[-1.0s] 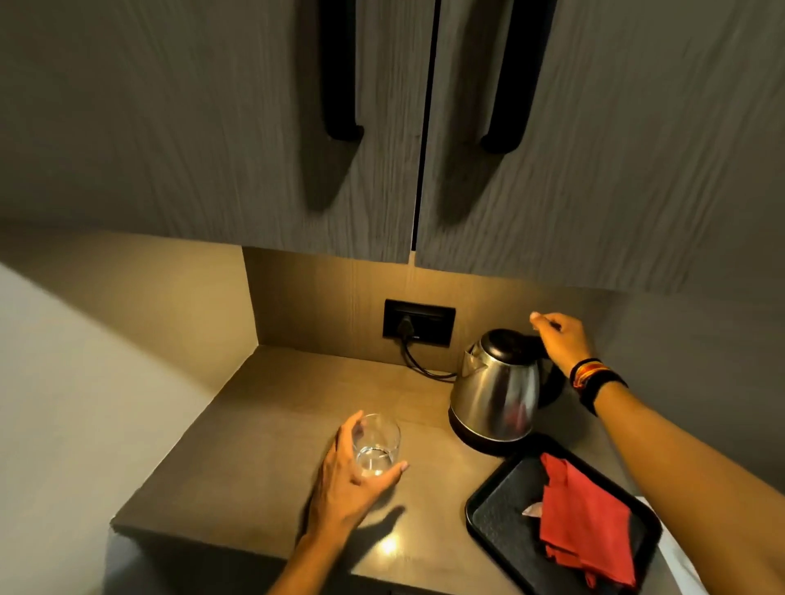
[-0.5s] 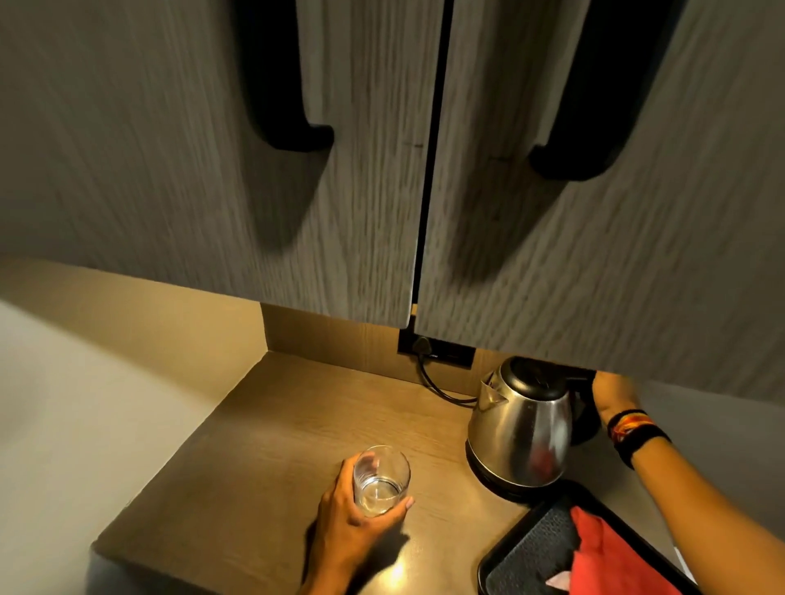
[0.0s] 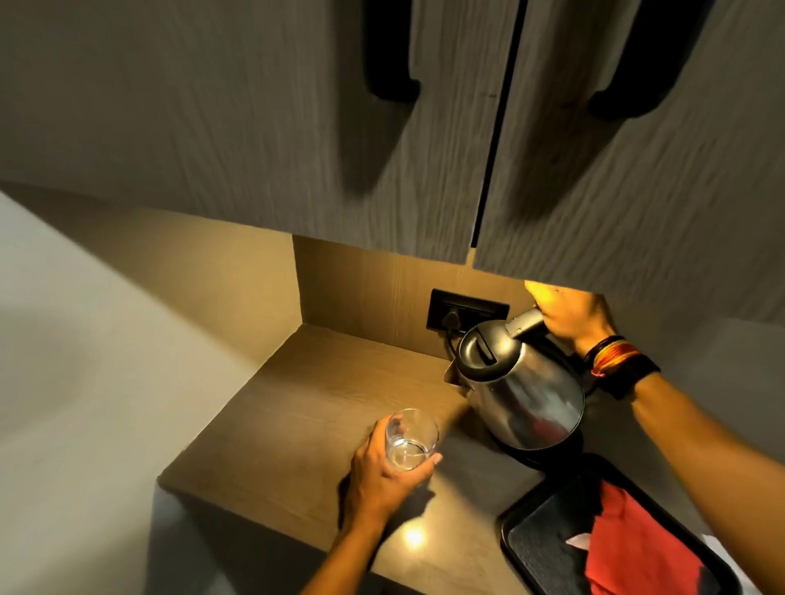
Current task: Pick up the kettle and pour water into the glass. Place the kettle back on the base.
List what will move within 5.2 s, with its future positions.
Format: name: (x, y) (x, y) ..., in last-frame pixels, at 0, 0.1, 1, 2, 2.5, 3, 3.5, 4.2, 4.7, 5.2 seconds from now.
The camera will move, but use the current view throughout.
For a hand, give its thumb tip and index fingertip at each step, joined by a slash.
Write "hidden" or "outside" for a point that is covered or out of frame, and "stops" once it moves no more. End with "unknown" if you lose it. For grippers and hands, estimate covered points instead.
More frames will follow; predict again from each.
stainless steel electric kettle: (521, 386) (517, 391) (499, 394) (497, 384) (500, 387) (524, 391) (547, 384) (551, 392) stops
red cloth: (638, 551) (638, 551) (638, 551) (638, 551) (638, 551) (638, 551) (638, 551) (638, 551) (638, 551) (628, 521)
right hand: (535, 302)/(526, 304) (517, 288)/(526, 308) (453, 299)/(496, 321) (448, 292)/(493, 309) (474, 286)/(513, 311) (581, 290)/(577, 316) (616, 347)/(616, 351) (627, 344)/(622, 357) (649, 338)/(634, 362) (618, 556)/(609, 495)

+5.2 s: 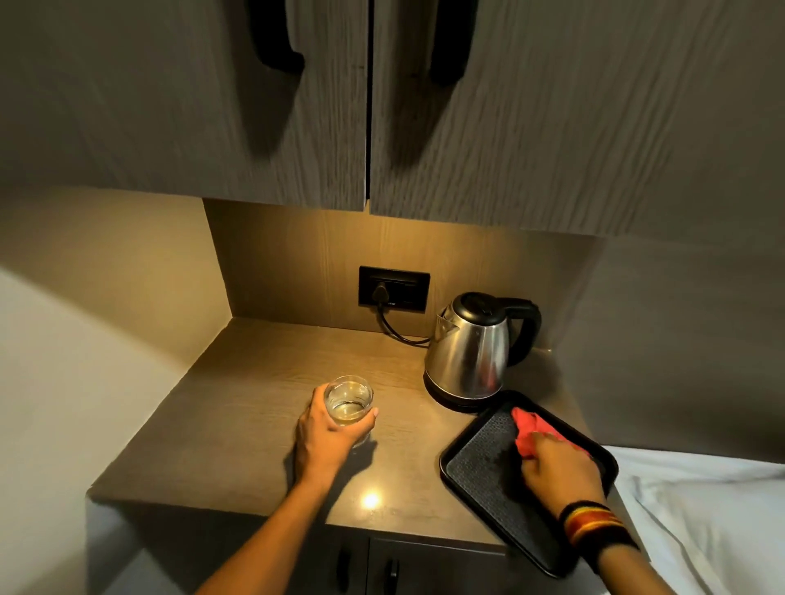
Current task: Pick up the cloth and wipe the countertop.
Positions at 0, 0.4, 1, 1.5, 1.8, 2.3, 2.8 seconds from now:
clear drinking glass: (350, 406) (325, 387) (287, 384) (282, 368) (272, 368) (250, 385) (262, 380)
red cloth: (537, 434) (499, 388) (369, 454) (339, 441) (399, 425) (306, 424) (341, 425)
left hand: (377, 413)/(337, 387) (355, 390)/(314, 367) (321, 390)/(281, 360) (316, 377)/(281, 351) (305, 377)/(269, 351) (283, 392)/(245, 364) (297, 383)/(255, 358)
right hand: (530, 459)/(521, 416) (512, 410)/(506, 377) (358, 467)/(365, 427) (307, 455)/(310, 424) (371, 428)/(397, 401) (265, 449)/(264, 425) (309, 429)/(312, 398)

